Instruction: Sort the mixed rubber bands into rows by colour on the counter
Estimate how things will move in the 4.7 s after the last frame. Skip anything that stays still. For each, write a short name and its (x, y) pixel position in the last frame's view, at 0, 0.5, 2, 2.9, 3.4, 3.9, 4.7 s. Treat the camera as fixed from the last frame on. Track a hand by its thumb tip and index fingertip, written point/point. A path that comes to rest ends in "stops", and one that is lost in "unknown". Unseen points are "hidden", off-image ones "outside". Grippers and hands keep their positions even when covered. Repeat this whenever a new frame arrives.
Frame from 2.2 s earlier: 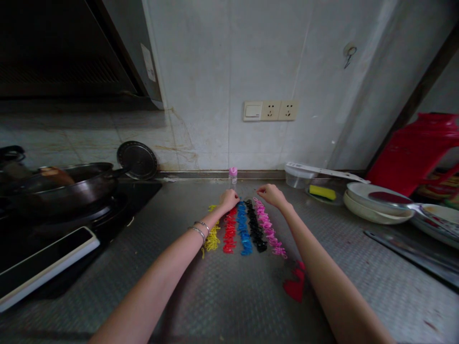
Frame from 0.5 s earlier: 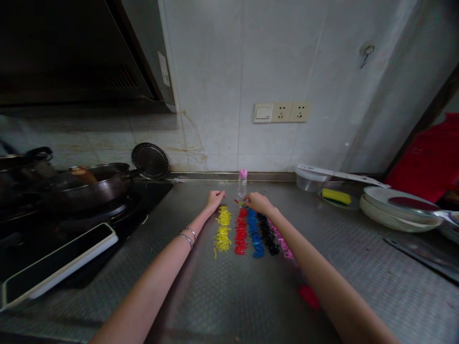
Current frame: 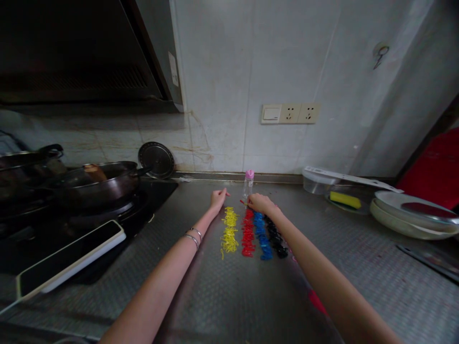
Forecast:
small clear plastic bottle: (248, 186) (248, 186) (248, 186) (248, 187) hidden hidden (238, 186)
pink bottle cap: (250, 174) (250, 174) (250, 174) (250, 174) hidden hidden (239, 173)
left hand: (226, 189)/(229, 196) (225, 189)/(229, 196) (227, 190)/(230, 197) (227, 191)/(230, 197) (227, 192)/(231, 198) (232, 191)/(232, 187) (245, 190)/(241, 184)
right hand: (248, 204)/(249, 205) (232, 205)/(231, 205) (254, 208)/(250, 208) (248, 187)/(256, 173) unknown

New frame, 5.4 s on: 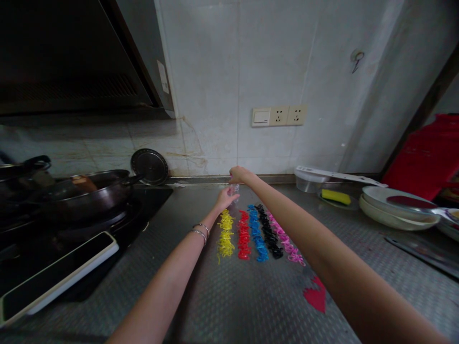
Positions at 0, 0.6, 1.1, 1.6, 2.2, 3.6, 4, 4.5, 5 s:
pink bottle cap: (241, 180) (247, 183) (244, 195) (242, 197) stops
left hand: (240, 195)/(236, 190) (239, 196)/(237, 190) (239, 196)/(236, 189) (232, 195)/(229, 187) (233, 198)/(230, 189) (213, 264)/(224, 260) (220, 259)/(222, 260) (213, 222)/(214, 226) (206, 213)/(209, 220)
right hand: (231, 184)/(232, 178) (246, 189)/(245, 182) (244, 200)/(243, 195) (241, 202)/(239, 195) (244, 201)/(242, 191) (248, 262)/(242, 260) (248, 258)/(243, 258) (232, 265)/(233, 251) (229, 257)/(233, 246)

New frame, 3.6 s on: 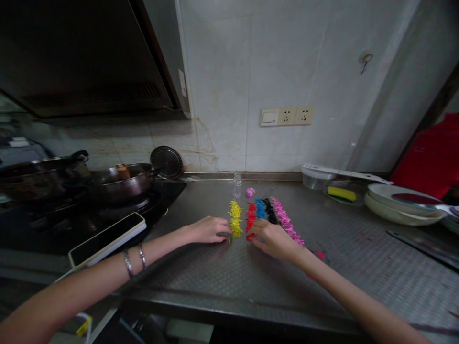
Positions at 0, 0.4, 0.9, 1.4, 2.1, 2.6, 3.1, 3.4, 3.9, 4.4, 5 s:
left hand: (225, 240)/(234, 237) (230, 237)/(232, 239) (224, 208)/(225, 212) (218, 201)/(220, 207) (218, 201)/(220, 206) (219, 201)/(221, 206) (219, 201)/(221, 206) (219, 201)/(221, 206) (219, 201)/(221, 207) (221, 195)/(221, 194) (242, 190)/(231, 179)
right hand: (254, 239)/(249, 238) (255, 236)/(251, 237) (241, 241)/(242, 232) (238, 236)/(241, 228) (237, 228)/(236, 227) (237, 230)/(235, 224) (234, 228)/(234, 225) (233, 225)/(233, 224) (235, 225)/(234, 224) (235, 225)/(231, 217) (237, 224)/(232, 223)

